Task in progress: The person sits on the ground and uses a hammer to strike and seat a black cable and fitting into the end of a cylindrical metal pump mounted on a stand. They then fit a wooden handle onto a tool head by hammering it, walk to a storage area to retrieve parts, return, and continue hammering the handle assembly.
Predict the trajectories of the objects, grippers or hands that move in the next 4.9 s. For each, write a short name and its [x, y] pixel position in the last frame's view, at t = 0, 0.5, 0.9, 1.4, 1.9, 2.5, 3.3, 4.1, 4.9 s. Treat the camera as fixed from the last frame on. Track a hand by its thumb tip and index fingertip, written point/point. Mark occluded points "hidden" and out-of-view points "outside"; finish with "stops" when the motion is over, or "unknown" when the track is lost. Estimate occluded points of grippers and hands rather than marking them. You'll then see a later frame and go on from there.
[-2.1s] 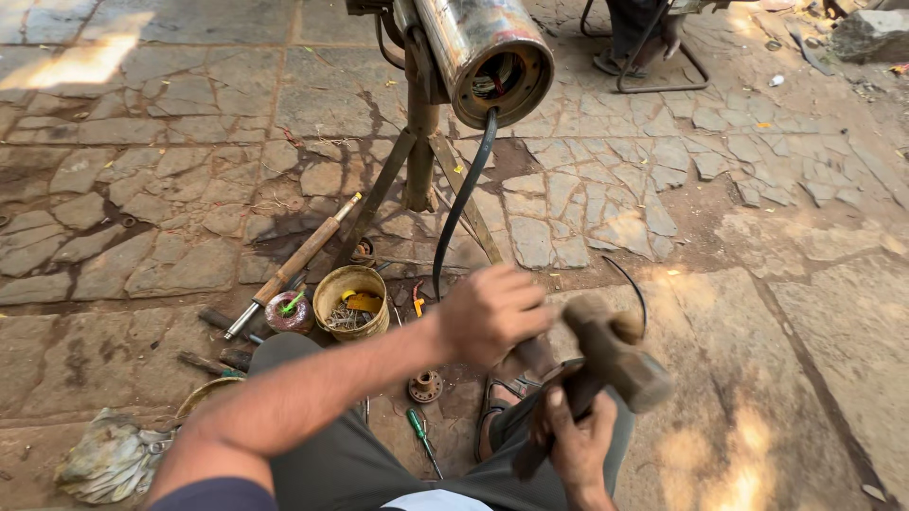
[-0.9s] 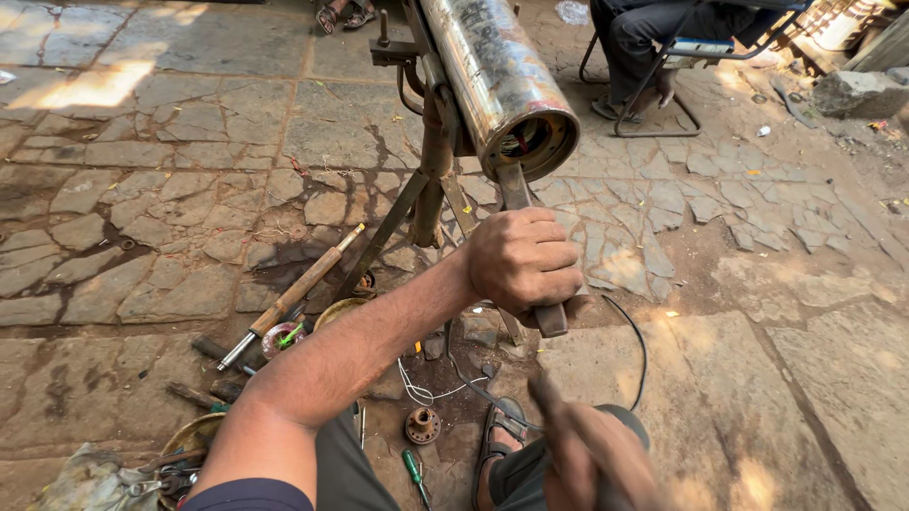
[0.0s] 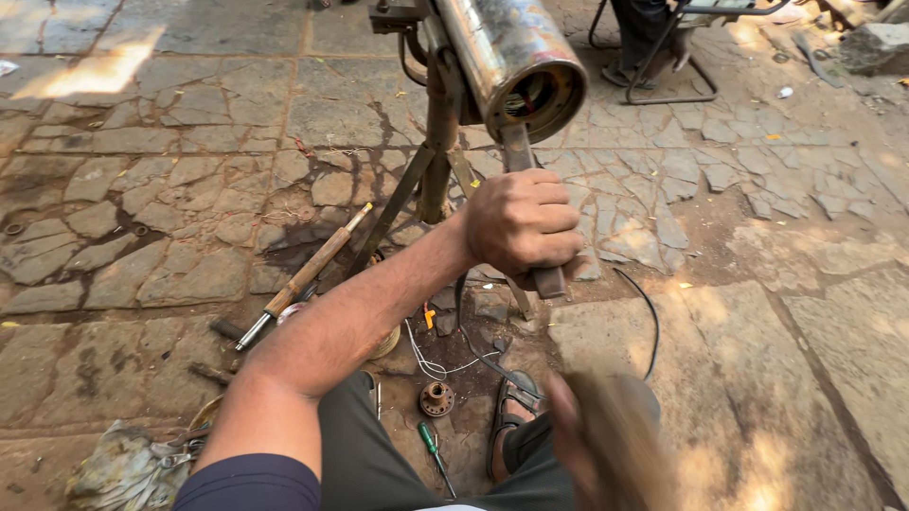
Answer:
heavy short-handled hammer: [614, 440] [572, 406] [534, 349] [528, 266] [526, 230] [500, 302] [491, 305] [489, 300] [517, 260]
flat steel chisel bar: [533, 213] [528, 218] [509, 149] [505, 142] [502, 153] [504, 146] [500, 156] [501, 170] [505, 160]
left hand: [587, 264]/[554, 247] [562, 279]/[538, 260] [511, 237]/[490, 207] [497, 202]/[483, 195] [490, 201]/[474, 206] [498, 186]/[470, 206] [497, 186]/[484, 206] [494, 194]/[482, 83] [499, 187]/[512, 56]
right hand: [569, 366]/[578, 371] [529, 362]/[540, 378] [473, 329]/[480, 359] [455, 252]/[455, 244] [458, 244]/[454, 244] [472, 317]/[460, 322] [470, 335]/[446, 331] [469, 331]/[451, 322] [451, 253]/[461, 236]

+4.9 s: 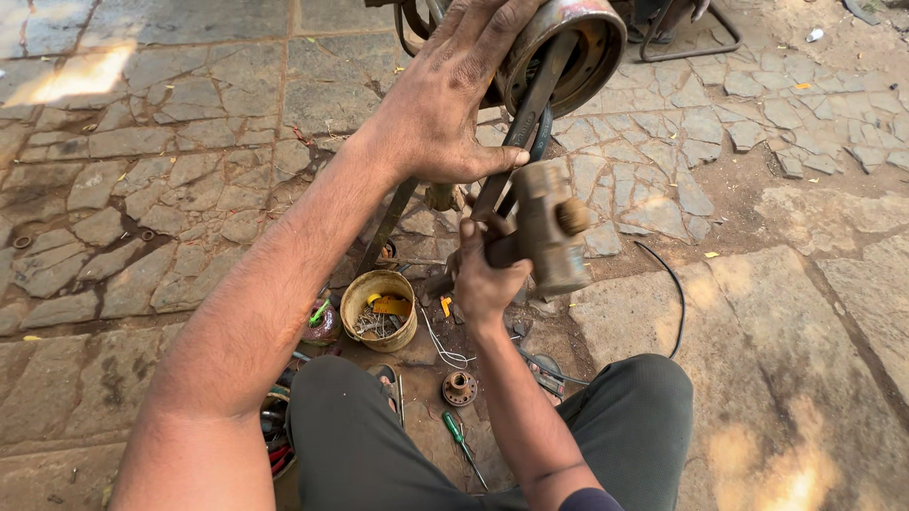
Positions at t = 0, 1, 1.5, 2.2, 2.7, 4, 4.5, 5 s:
heavy short-handled hammer: [537, 234] [529, 274] [550, 388] [521, 356] [594, 342] [644, 89] [659, 118] [655, 97]
flat steel chisel bar: [523, 125] [538, 125] [511, 110] [511, 149] hidden [430, 404] stops
cylindrical metal pump: [547, 43] [547, 43] [547, 43] [547, 43] [547, 43] hidden hidden outside
left hand: [515, 156]/outside [526, 156]/outside [498, 141]/[502, 6] [493, 169]/[478, 191] [456, 346]/[450, 366] unknown
right hand: [465, 231]/[474, 212] [509, 309]/[498, 302] [489, 325]/[488, 346] [504, 357]/[512, 386] [550, 338]/[549, 360] [661, 130]/[688, 142] [685, 143]/[703, 148] [684, 141]/[706, 141]

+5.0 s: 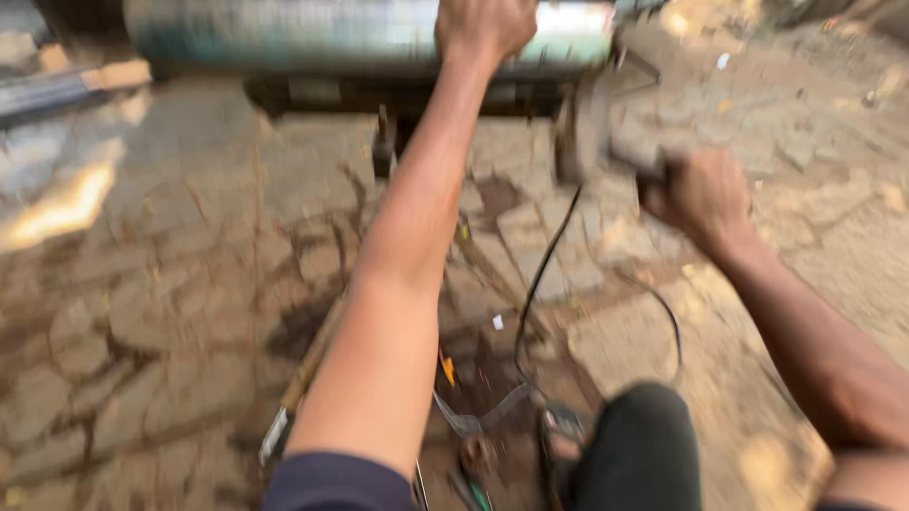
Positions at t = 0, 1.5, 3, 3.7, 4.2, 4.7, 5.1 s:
heavy short-handled hammer: [608, 150] [452, 183] [448, 157] [575, 308] [536, 215] [653, 310] [676, 336]
cylindrical metal pump: [372, 31] [408, 73] [389, 59] [432, 100] [460, 110] hidden hidden
left hand: outside [293, 90]/[330, 86] [226, 72]/[253, 104] [416, 86]/[433, 71] [479, 107]/[524, 100] unknown
right hand: [645, 184]/[663, 181] [480, 220]/[451, 256] [504, 209]/[466, 241] [564, 340]/[517, 336] [527, 249]/[480, 263] [648, 330]/[601, 336] [708, 336]/[659, 348]

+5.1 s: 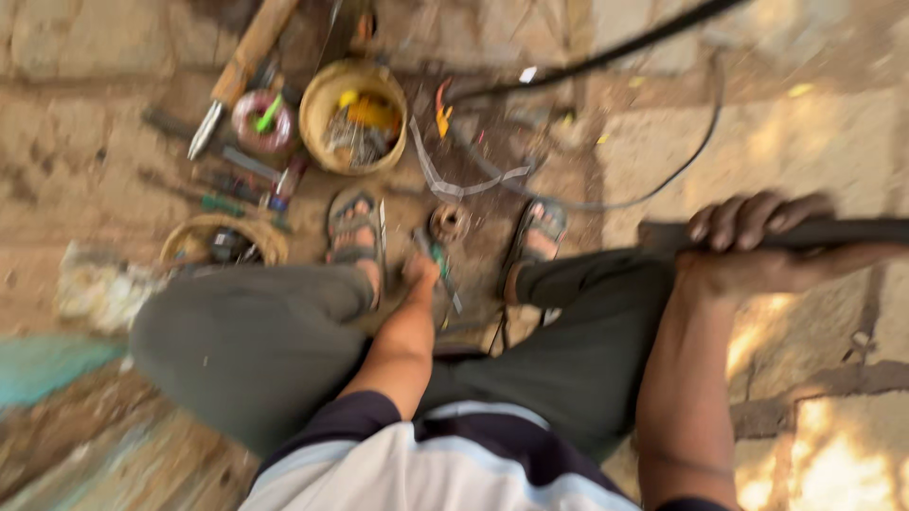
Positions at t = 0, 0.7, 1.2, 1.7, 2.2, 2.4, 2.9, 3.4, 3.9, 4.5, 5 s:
heavy short-handled hammer: [817, 234] [872, 186] [870, 190] [808, 332] [822, 350] [743, 332] [778, 359] [693, 277] [592, 214] [608, 201] [581, 197]
flat steel chisel bar: [425, 250] [431, 241] [530, 265] hidden hidden hidden hidden [596, 289] [466, 218] [484, 253] hidden
left hand: [432, 252]/[433, 264] [435, 249]/[425, 244] [429, 129]/[457, 148] outside outside outside outside [601, 215]/[558, 218] [473, 172]/[472, 199] [468, 261]/[481, 227] unknown
right hand: [879, 263]/[768, 235] [833, 214]/[732, 191] [822, 219]/[738, 185] [743, 361]/[681, 286] [775, 369]/[701, 317] [768, 360]/[732, 341] [696, 331]/[692, 297] [657, 295]/[605, 244] [589, 233]/[538, 239] [595, 215]/[546, 226] [549, 221]/[520, 221]

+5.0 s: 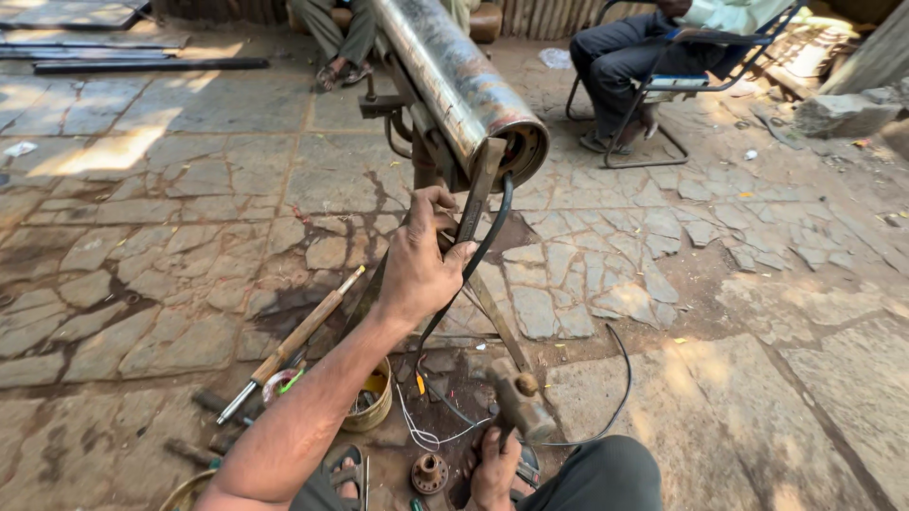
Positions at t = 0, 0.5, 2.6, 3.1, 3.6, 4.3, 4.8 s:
heavy short-handled hammer: [517, 409] [502, 361] [576, 469] [476, 381] [663, 466] outside outside
flat steel chisel bar: [476, 202] [487, 198] [488, 198] [481, 185] [399, 373] hidden hidden
left hand: [474, 244]/[449, 205] [488, 233]/[459, 191] [498, 222]/[473, 106] [487, 210]/[442, 118] [407, 359]/[415, 367] outside outside
right hand: [496, 429]/[479, 438] [481, 390]/[462, 384] [466, 401]/[461, 390] [461, 404]/[444, 409] [616, 500]/outside outside outside

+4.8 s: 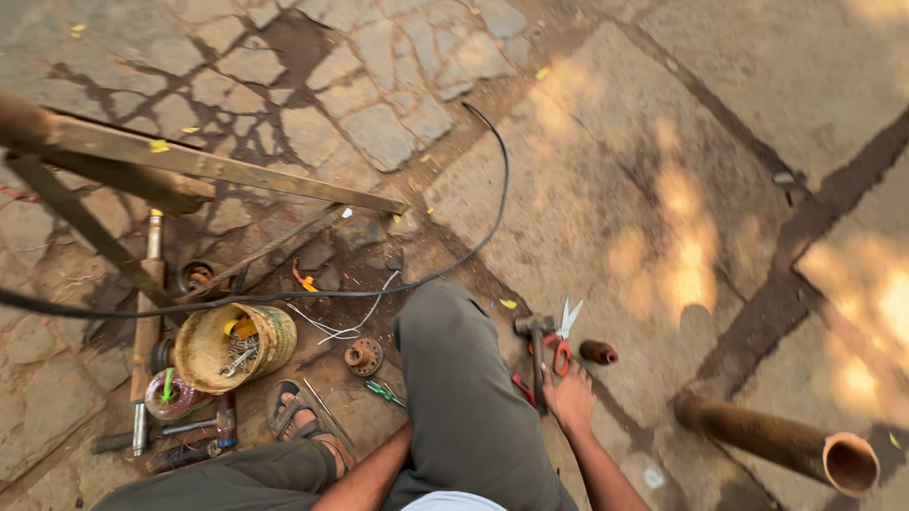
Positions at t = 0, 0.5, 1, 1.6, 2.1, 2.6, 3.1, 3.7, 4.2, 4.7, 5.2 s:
black power cable: [284, 297] [284, 297] [284, 297] [304, 198] [351, 195] [345, 202] [353, 206] [332, 219] [333, 235] [324, 225] [338, 231]
left hand: [467, 420]/[455, 414] [421, 364]/[411, 357] [295, 334]/[288, 322] [317, 336]/[311, 327] [357, 356]/[348, 351] [356, 358]/[362, 328] [287, 333]/[278, 315] unknown
right hand: [541, 363]/[573, 358] [549, 262]/[572, 256] [346, 223]/[348, 182] [222, 285]/[223, 299] [362, 278]/[354, 297] [324, 275]/[339, 302] [334, 285]/[347, 317] [340, 323]/[338, 311] [322, 363]/[330, 351] [317, 341]/[317, 334] [307, 368]/[327, 359]

